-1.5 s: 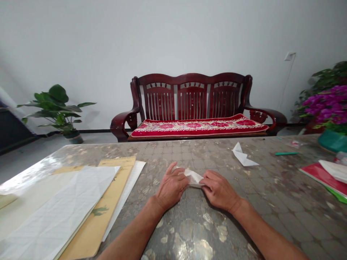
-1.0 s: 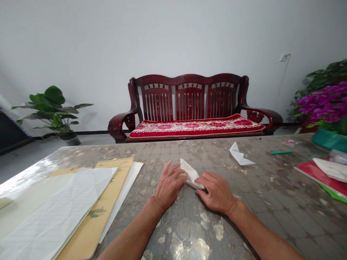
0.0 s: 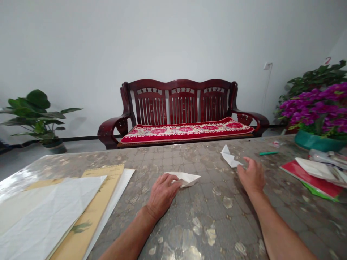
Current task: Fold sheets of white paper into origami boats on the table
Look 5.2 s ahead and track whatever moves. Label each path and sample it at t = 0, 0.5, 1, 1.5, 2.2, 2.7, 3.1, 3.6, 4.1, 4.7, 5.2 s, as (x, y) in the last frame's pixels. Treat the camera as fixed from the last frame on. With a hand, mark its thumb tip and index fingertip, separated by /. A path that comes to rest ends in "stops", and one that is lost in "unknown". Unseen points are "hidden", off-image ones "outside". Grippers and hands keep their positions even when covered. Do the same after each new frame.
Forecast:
cream paper boat: (183, 178) (185, 176) (193, 178) (193, 178) (193, 178) (193, 178) (193, 178) (193, 178) (193, 178) (186, 169) (201, 159)
white paper boat: (230, 158) (215, 157) (205, 171) (209, 170) (212, 168) (215, 170) (214, 170) (209, 166) (207, 166) (208, 159) (217, 157)
left hand: (179, 186)/(181, 186) (175, 184)/(182, 184) (189, 171)/(196, 169) (201, 167)/(198, 167) (200, 165)/(204, 162) (214, 183)/(212, 174) (213, 185)/(213, 177) (198, 170)/(203, 163) (201, 177)/(200, 169) (193, 179)/(194, 179) (203, 170)/(205, 172)
right hand: (239, 165)/(242, 158) (224, 167)/(221, 167) (220, 174)/(217, 175) (219, 170)/(223, 175) (221, 170)/(223, 170) (222, 170)/(222, 169) (220, 171)/(223, 169) (219, 171)/(217, 173) (216, 171)/(215, 172) (220, 170)/(215, 168) (225, 166)/(223, 167)

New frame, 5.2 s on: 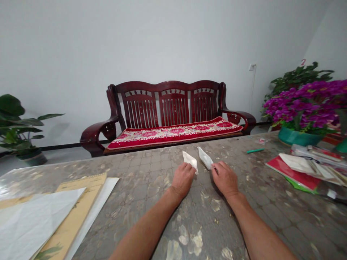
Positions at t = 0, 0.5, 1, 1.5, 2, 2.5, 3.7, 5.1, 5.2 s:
cream paper boat: (190, 161) (196, 158) (195, 157) (196, 157) (195, 158) (196, 160) (198, 165) stops
white paper boat: (205, 159) (206, 157) (206, 157) (207, 157) (206, 157) (206, 157) (182, 177) (181, 181) (180, 181)
left hand: (192, 173)/(194, 174) (196, 170)/(197, 170) (196, 168)/(197, 168) (195, 167)/(198, 164) (196, 168)/(197, 167) (193, 169)/(194, 169) (183, 170)/(181, 163) (178, 179)/(182, 178) (177, 179)/(181, 177)
right hand: (214, 167)/(212, 168) (213, 168)/(211, 168) (214, 168)/(210, 167) (215, 168)/(211, 166) (215, 168)/(211, 166) (215, 166)/(213, 167) (186, 177)/(190, 183) (181, 181)/(180, 184) (180, 183)/(179, 184)

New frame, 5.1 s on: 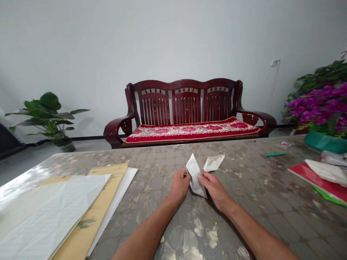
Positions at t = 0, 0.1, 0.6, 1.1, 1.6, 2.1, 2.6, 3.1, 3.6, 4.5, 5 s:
cream paper boat: (214, 163) (214, 163) (214, 163) (214, 163) (214, 163) (214, 163) (214, 163) (214, 163) (208, 158) (209, 165) (202, 171)
white paper boat: (196, 177) (195, 177) (189, 167) (191, 169) (193, 171) (233, 157) (228, 158) stops
left hand: (192, 175)/(196, 174) (192, 175)/(195, 173) (191, 169)/(189, 165) (182, 166)/(178, 159) (185, 169)/(189, 169) (183, 170)/(187, 165) (183, 173)/(190, 172) (189, 172)/(200, 167) (206, 170)/(209, 169) (190, 169)/(193, 161) (191, 173)/(197, 168)
right hand: (197, 177)/(195, 179) (196, 179)/(194, 180) (200, 179)/(197, 180) (204, 177)/(203, 179) (205, 176)/(203, 179) (239, 165)/(238, 164) (237, 167)/(235, 161) (239, 170)/(233, 161) (214, 176)/(211, 170) (208, 179)/(199, 180) (209, 172)/(204, 169)

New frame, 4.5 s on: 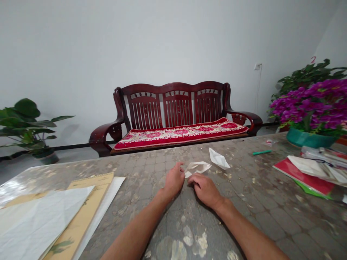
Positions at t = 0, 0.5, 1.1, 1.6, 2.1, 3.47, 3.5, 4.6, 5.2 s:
cream paper boat: (197, 168) (191, 175) (190, 176) (191, 177) (191, 176) (197, 176) (197, 176) (185, 181) (180, 179)
left hand: (181, 174)/(184, 165) (181, 177)/(187, 172) (180, 178)/(189, 176) (186, 180)/(189, 182) (187, 179)/(190, 182) (196, 198)/(198, 182) (197, 198)/(200, 182) (172, 175)/(176, 177) (170, 175)/(175, 174)
right hand: (198, 183)/(189, 184) (199, 175)/(194, 172) (196, 177)/(195, 180) (197, 176)/(197, 181) (197, 179)/(195, 183) (208, 181)/(200, 174) (207, 181)/(200, 174) (207, 188)/(197, 179) (194, 188)/(192, 189)

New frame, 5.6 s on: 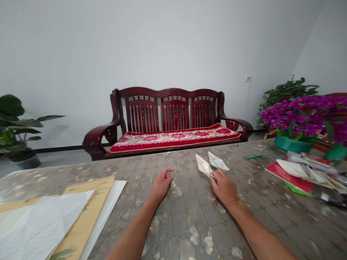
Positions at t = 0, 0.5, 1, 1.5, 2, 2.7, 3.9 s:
left hand: (170, 178)/(172, 172) (170, 180)/(175, 179) stops
right hand: (212, 176)/(210, 176) (216, 176)/(213, 174) (216, 175)/(213, 171) (215, 175)/(214, 168) (216, 174)/(213, 171) stops

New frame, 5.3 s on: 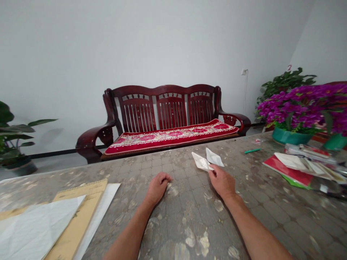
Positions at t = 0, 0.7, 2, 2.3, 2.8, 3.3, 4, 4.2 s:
left hand: (165, 182)/(171, 182) (165, 182)/(171, 182) (165, 182)/(171, 182) (165, 182)/(171, 182) (165, 183)/(172, 181) (113, 201)/(119, 188) (81, 226)/(80, 217) (84, 225)/(83, 215)
right hand: (211, 171)/(209, 167) (210, 171)/(208, 171) (214, 170)/(212, 169) (213, 171)/(212, 165) (207, 177)/(202, 171) (197, 186)/(193, 181) (193, 184)/(190, 185) (189, 184)/(187, 186)

